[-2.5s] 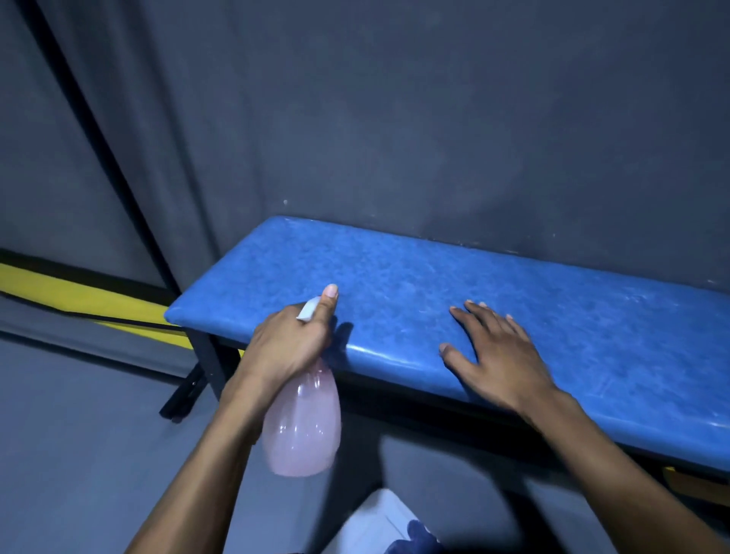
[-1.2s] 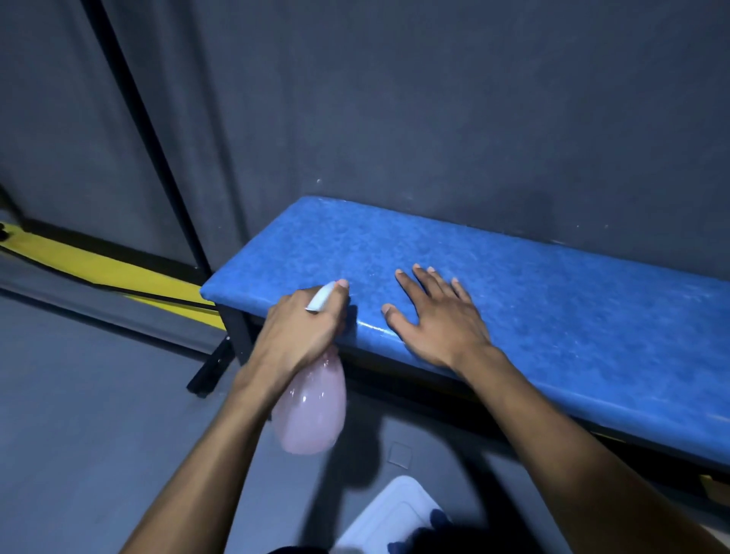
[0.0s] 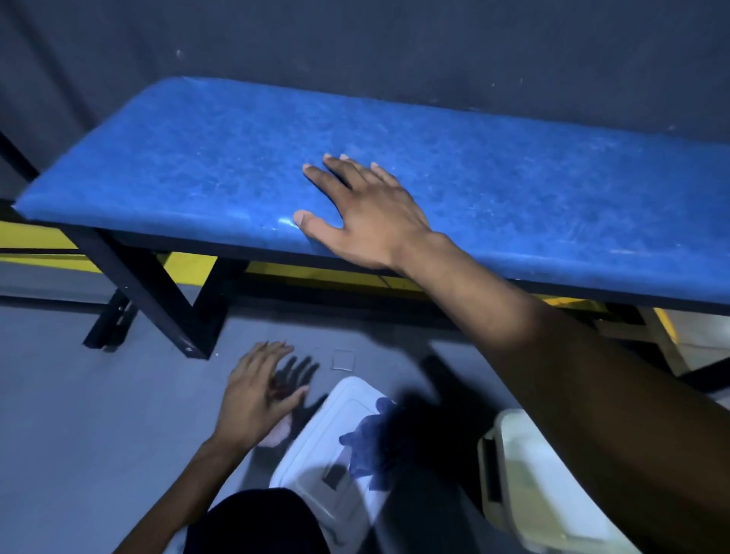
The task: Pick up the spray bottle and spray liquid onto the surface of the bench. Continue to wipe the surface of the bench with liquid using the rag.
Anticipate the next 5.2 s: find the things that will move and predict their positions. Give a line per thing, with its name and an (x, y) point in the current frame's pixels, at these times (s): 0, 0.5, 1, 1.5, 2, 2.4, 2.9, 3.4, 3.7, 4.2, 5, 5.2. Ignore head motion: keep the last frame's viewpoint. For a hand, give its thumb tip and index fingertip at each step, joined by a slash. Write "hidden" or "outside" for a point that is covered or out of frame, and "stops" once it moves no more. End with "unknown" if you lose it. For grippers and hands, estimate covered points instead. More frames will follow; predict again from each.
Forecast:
blue-purple rag: (376, 445) (376, 445) (357, 396) (109, 54) (188, 33) (247, 62) (218, 49) (246, 21) (237, 64) (217, 79) (492, 59) (642, 22)
right hand: (303, 212)/(312, 165) (301, 213)/(310, 165) (303, 215)/(310, 167) (301, 209)/(309, 159) (301, 209)/(312, 168) (303, 212)/(315, 170) (304, 213)/(316, 173) (302, 217)/(317, 179) (303, 213)/(316, 172) (302, 212)/(316, 170) (516, 192)/(517, 158) (510, 198)/(514, 166)

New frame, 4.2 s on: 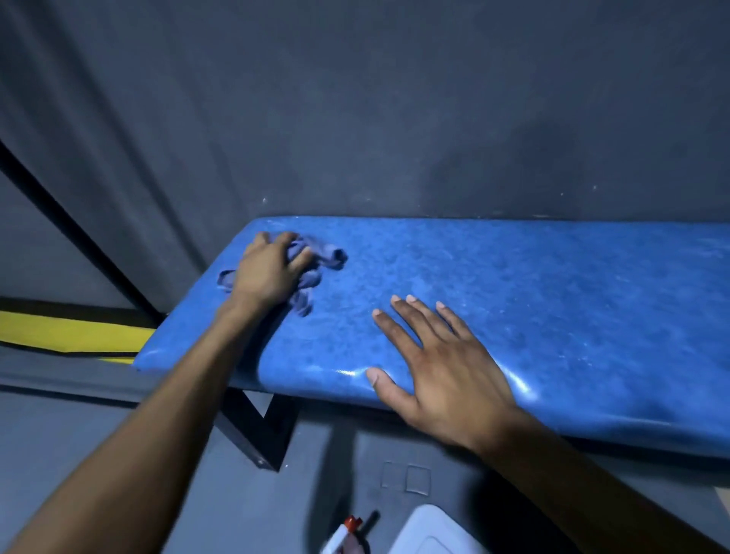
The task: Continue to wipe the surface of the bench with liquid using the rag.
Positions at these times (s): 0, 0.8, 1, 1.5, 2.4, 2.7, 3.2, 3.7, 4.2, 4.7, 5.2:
blue-purple rag: (297, 267) (522, 279) (596, 332) (590, 325) (565, 296) (559, 284) (567, 291) (569, 281) (561, 272) (459, 245) (593, 354)
left hand: (316, 250)/(300, 244) (507, 274)/(489, 256) (528, 335)/(519, 304) (512, 334)/(505, 305) (508, 298)/(503, 277) (538, 276)/(509, 260) (528, 301)/(509, 277) (538, 289)/(526, 272) (528, 274)/(525, 260) (436, 243)/(437, 235) (493, 351)/(523, 333)
right hand: (374, 369)/(385, 315) (621, 349)/(610, 291) (612, 349)/(607, 297) (607, 351)/(607, 298) (611, 349)/(608, 298) (611, 350)/(608, 299) (609, 350)/(606, 299) (612, 351)/(606, 300) (612, 349)/(606, 299) (605, 349)/(604, 298) (612, 351)/(606, 301)

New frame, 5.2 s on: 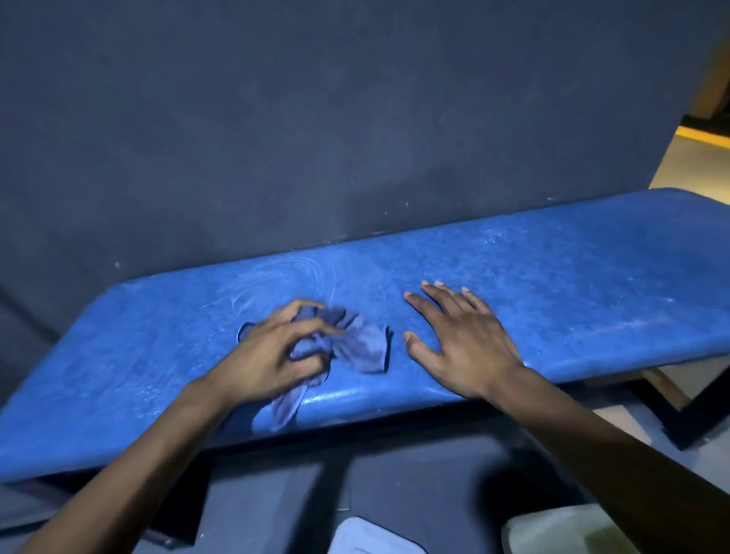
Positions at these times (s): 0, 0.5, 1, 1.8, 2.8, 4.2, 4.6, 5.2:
blue-purple rag: (325, 348) (433, 271) (517, 256) (507, 267) (485, 231) (523, 291) (503, 263) (491, 267)
left hand: (319, 360)/(344, 338) (428, 254)/(438, 241) (536, 251)/(523, 241) (529, 262)/(526, 245) (492, 227)/(486, 219) (557, 301)/(541, 275) (547, 275)/(517, 249) (519, 268)/(496, 252)
right hand: (409, 335)/(411, 295) (552, 287)/(543, 256) (594, 291)/(581, 261) (607, 290)/(582, 261) (615, 288)/(580, 261) stops

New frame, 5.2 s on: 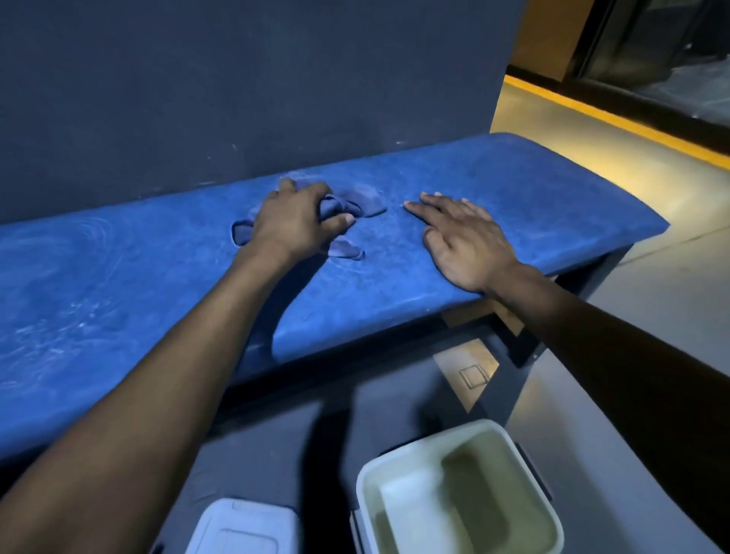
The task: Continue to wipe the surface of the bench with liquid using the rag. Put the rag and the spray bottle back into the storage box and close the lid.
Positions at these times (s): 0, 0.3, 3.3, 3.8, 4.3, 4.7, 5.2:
blue-purple rag: (331, 217) (423, 428) hidden outside outside hidden hidden
white storage box lid: (244, 532) (244, 532) outside outside outside (451, 534) (451, 523)
left hand: (349, 216)/(330, 200) (437, 429)/(453, 401) outside unknown
right hand: (431, 228)/(412, 204) (429, 232)/(412, 206) (258, 499)/(273, 479) (254, 522)/(274, 509) (349, 411)/(351, 401) (513, 478)/(516, 451) (516, 486)/(518, 456)

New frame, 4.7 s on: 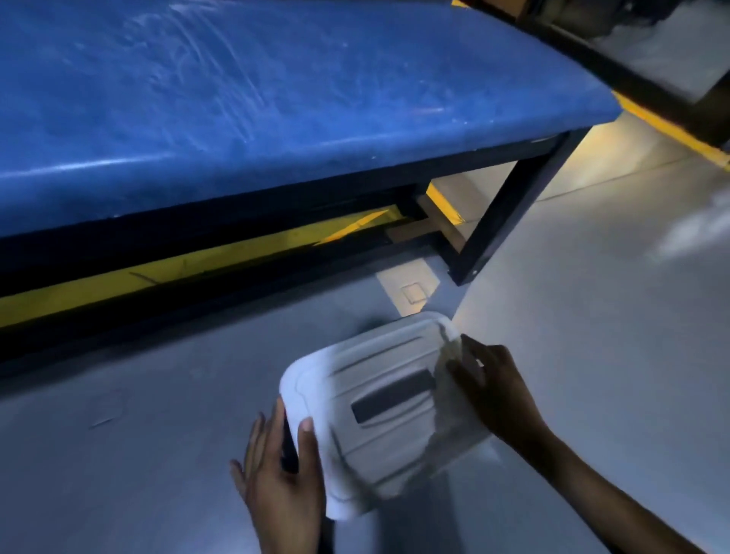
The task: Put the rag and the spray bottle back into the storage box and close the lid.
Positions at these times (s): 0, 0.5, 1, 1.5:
right hand: (452, 364)/(456, 343) (454, 375)/(457, 352) (460, 359)/(457, 356) (466, 368)/(459, 360)

